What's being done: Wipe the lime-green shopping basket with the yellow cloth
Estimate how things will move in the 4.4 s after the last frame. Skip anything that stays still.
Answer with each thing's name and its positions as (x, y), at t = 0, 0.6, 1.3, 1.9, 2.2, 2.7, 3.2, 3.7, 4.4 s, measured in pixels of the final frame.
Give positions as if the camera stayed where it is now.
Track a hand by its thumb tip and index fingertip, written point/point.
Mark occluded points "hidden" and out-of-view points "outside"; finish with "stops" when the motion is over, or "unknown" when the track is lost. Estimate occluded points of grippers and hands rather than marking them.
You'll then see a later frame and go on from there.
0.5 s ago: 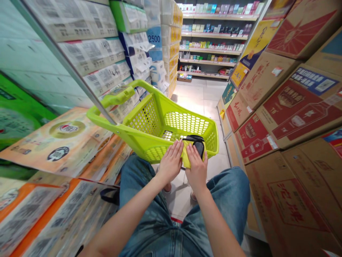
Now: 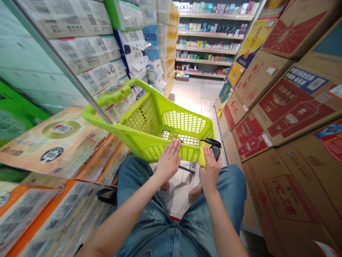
yellow and dark gray cloth: (209, 151) (209, 153) (193, 149) (202, 148) (192, 147) (211, 150) (201, 150) (206, 150) (215, 153)
right hand: (204, 166)/(204, 146) (208, 168)/(205, 149) (193, 163)/(187, 145) (197, 163)/(196, 145) (191, 161)/(185, 143) (207, 164)/(206, 146) (200, 165)/(196, 147) (200, 164)/(199, 146) (213, 167)/(211, 150)

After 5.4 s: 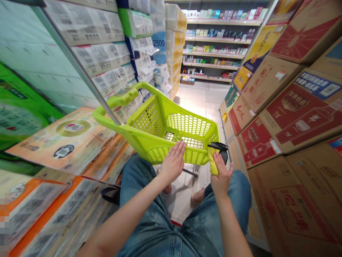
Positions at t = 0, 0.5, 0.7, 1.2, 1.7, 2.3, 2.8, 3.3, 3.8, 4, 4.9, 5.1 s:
yellow and dark gray cloth: (217, 156) (196, 151) (208, 154) (206, 153) (216, 156) (196, 152) (210, 152) (212, 154) (194, 149) (199, 151) (220, 155) (217, 155)
right hand: (215, 171)/(213, 153) (194, 165)/(188, 148) (207, 169)/(203, 152) (201, 167)/(200, 148) (213, 170)/(211, 153) (197, 167)/(191, 149) (205, 166)/(203, 147) (212, 169)/(208, 151) (192, 162)/(188, 144) (199, 165)/(194, 147) (218, 171)/(215, 153) (213, 168)/(211, 150)

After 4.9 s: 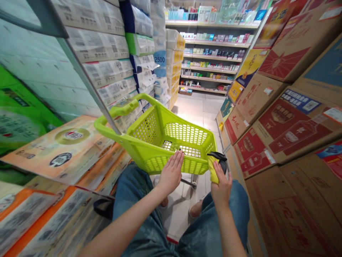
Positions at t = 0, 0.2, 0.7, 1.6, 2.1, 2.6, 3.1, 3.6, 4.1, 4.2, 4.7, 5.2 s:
yellow and dark gray cloth: (216, 165) (213, 164) (203, 162) (215, 164) (195, 159) (207, 160) (207, 163) (191, 158) (193, 160) (193, 161) (198, 161) (194, 160)
right hand: (215, 181)/(212, 162) (210, 178)/(208, 159) (204, 176)/(199, 158) (213, 179)/(210, 160) (195, 174)/(190, 156) (201, 173)/(201, 155) (207, 177)/(203, 159) (190, 173)/(187, 154) (192, 172)/(189, 155) (193, 172)/(191, 155) (197, 173)/(192, 154) (192, 172)/(189, 153)

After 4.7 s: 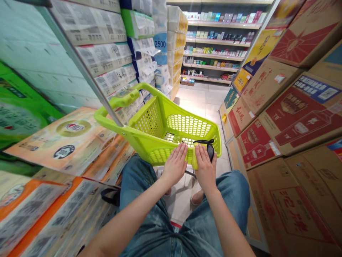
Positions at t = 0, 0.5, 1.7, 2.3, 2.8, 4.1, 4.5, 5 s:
yellow and dark gray cloth: (203, 153) (199, 153) (203, 154) (204, 153) (219, 158) (196, 151) (221, 158) (204, 154)
right hand: (201, 165)/(196, 146) (196, 164)/(193, 145) (201, 168)/(197, 147) (198, 165)/(196, 145) (216, 171)/(213, 151) (192, 164)/(188, 146) (216, 170)/(216, 152) (201, 167)/(197, 149)

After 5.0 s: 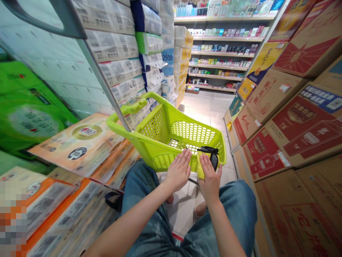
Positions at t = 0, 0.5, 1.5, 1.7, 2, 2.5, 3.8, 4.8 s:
yellow and dark gray cloth: (207, 161) (207, 160) (210, 161) (225, 165) (199, 158) (225, 165) (211, 161) (224, 166)
right hand: (204, 174)/(200, 156) (201, 172)/(200, 153) (208, 175)/(204, 155) (221, 178)/(219, 159) (196, 170)/(194, 152) (220, 177)/(221, 159) (209, 174)/(204, 155) (221, 178)/(218, 159)

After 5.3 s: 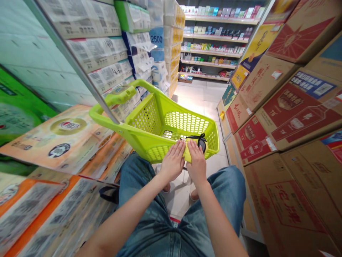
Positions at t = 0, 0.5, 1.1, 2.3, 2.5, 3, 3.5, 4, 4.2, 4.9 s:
yellow and dark gray cloth: (194, 148) (213, 152) (219, 153) (194, 148) (211, 152) (194, 148) (213, 152) (214, 152) (217, 152) (220, 153)
right hand: (191, 160)/(187, 141) (206, 162)/(207, 144) (215, 165)/(213, 147) (191, 159)/(187, 142) (208, 164)/(205, 146) (190, 160)/(187, 142) (207, 162)/(206, 144) (212, 164)/(208, 147) (211, 162)/(211, 145) (217, 164)/(216, 148)

